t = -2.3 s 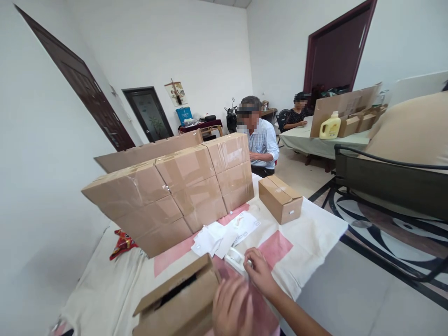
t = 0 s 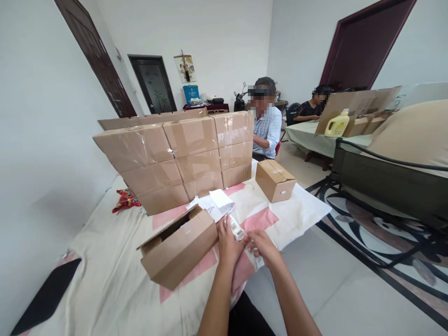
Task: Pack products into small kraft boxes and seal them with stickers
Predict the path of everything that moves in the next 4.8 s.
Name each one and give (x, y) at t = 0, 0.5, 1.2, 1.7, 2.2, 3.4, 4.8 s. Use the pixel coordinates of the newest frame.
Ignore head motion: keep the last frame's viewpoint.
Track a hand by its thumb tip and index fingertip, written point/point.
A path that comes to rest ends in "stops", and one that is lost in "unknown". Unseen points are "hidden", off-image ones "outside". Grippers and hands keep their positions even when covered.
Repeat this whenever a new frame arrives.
long kraft box: (179, 246) (179, 246) (179, 246) (179, 246) (179, 246) (176, 244) (164, 243)
piece of clear tape: (247, 241) (247, 242) (247, 243) (246, 241) (207, 273) (176, 228) (171, 229)
left hand: (243, 236)/(228, 214) (241, 235)/(228, 215) (241, 240)/(233, 218) (245, 237)/(246, 237) (211, 262)/(216, 262) (176, 235)/(175, 220) unknown

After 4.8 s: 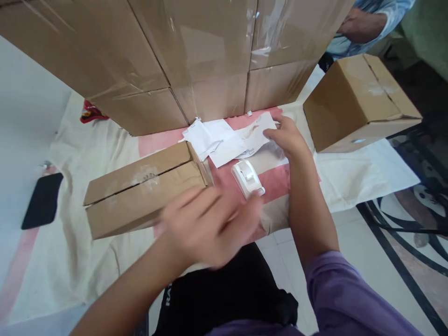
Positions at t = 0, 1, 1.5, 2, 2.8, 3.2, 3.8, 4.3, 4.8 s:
white sticker sheet: (245, 141) (267, 124) (266, 126) (258, 133) (260, 128) (259, 130) (262, 130) (263, 137) (242, 139)
right hand: (264, 134)/(263, 122) (277, 118)/(281, 125) (277, 120)/(282, 127) (268, 124)/(271, 132) (274, 123)/(274, 131) (271, 125)/(270, 132) (282, 118)/(286, 129) (259, 126)/(256, 112) (248, 132)/(248, 133)

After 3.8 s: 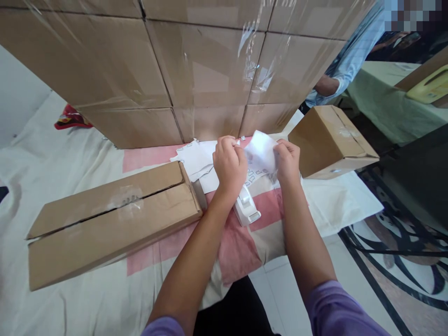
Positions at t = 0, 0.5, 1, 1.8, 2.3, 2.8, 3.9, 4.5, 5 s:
long kraft box: (117, 222) (117, 222) (117, 222) (116, 212) (107, 213) (105, 213) (135, 201) (130, 203) (129, 204)
white sticker sheet: (260, 154) (260, 159) (147, 154) stops
small white sticker: hidden (252, 145) (250, 152) (178, 219) (184, 209) (184, 208) (177, 215) (182, 206) (184, 205)
left hand: (234, 146)/(239, 146) (248, 146)/(251, 150) (237, 179)/(238, 167) (126, 186)/(132, 173) (129, 181)/(134, 170) (126, 183)/(129, 171) (122, 182)/(127, 169) (126, 183)/(127, 170) (127, 183)/(127, 170)
right hand: (276, 144)/(280, 154) (258, 151)/(255, 138) (248, 155)/(247, 155) (179, 221)/(184, 223) (185, 215)/(178, 208) (184, 210)/(183, 209) (180, 216)/(181, 205) (179, 218)/(175, 204) (186, 207)/(177, 199)

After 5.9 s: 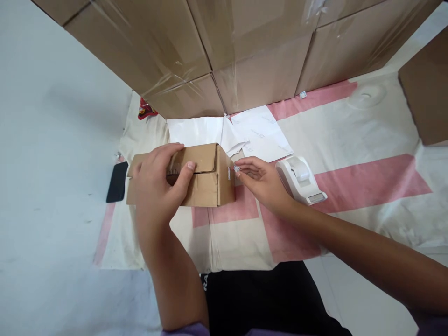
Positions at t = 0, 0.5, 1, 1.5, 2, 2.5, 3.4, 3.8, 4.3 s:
long kraft box: (186, 175) (186, 172) (194, 174) (207, 176) (215, 178) (218, 181) (230, 185) (235, 189) (243, 192)
small white sticker: (237, 170) (241, 170) (236, 173) (240, 173) (243, 173) (243, 171) (246, 172) stops
left hand: (190, 162)/(187, 148) (193, 159)/(191, 147) (195, 163)/(197, 144) (199, 166)/(197, 148) (202, 167)/(201, 150) (202, 168)/(198, 151) (207, 170)/(202, 154) (214, 171)/(205, 156) (216, 171)/(206, 158)
right hand: (236, 173)/(235, 165) (241, 167)/(241, 167) (237, 171)/(241, 164) (241, 167)/(247, 164) (243, 166)/(263, 169) (243, 166)/(262, 168) (244, 167)/(263, 166) (244, 170)/(263, 166) (241, 170)/(260, 168)

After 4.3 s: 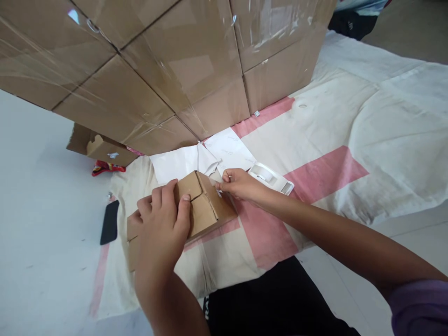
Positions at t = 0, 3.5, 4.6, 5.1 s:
long kraft box: (186, 211) (355, 41) stops
small kraft box with notched flaps: (102, 147) outside hidden hidden
red snack bag: (106, 168) (29, 216) outside (197, 262)
small white sticker: (218, 189) hidden (411, 32) (411, 32)
left hand: (184, 195)/(178, 184) (42, 241)/(7, 236) unknown
right hand: (211, 187)/(229, 182) outside/(60, 199) (216, 312)/(216, 280) (194, 303)/(194, 241)

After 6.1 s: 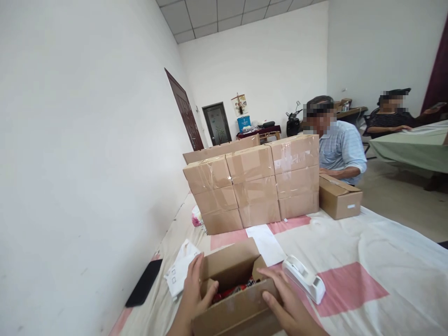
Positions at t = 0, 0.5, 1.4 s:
left hand: (211, 279)/(204, 256) (229, 324)/(238, 286) (221, 294)/(222, 268)
right hand: (264, 296)/(257, 271) (268, 289)/(267, 260) (314, 270)/(311, 267)

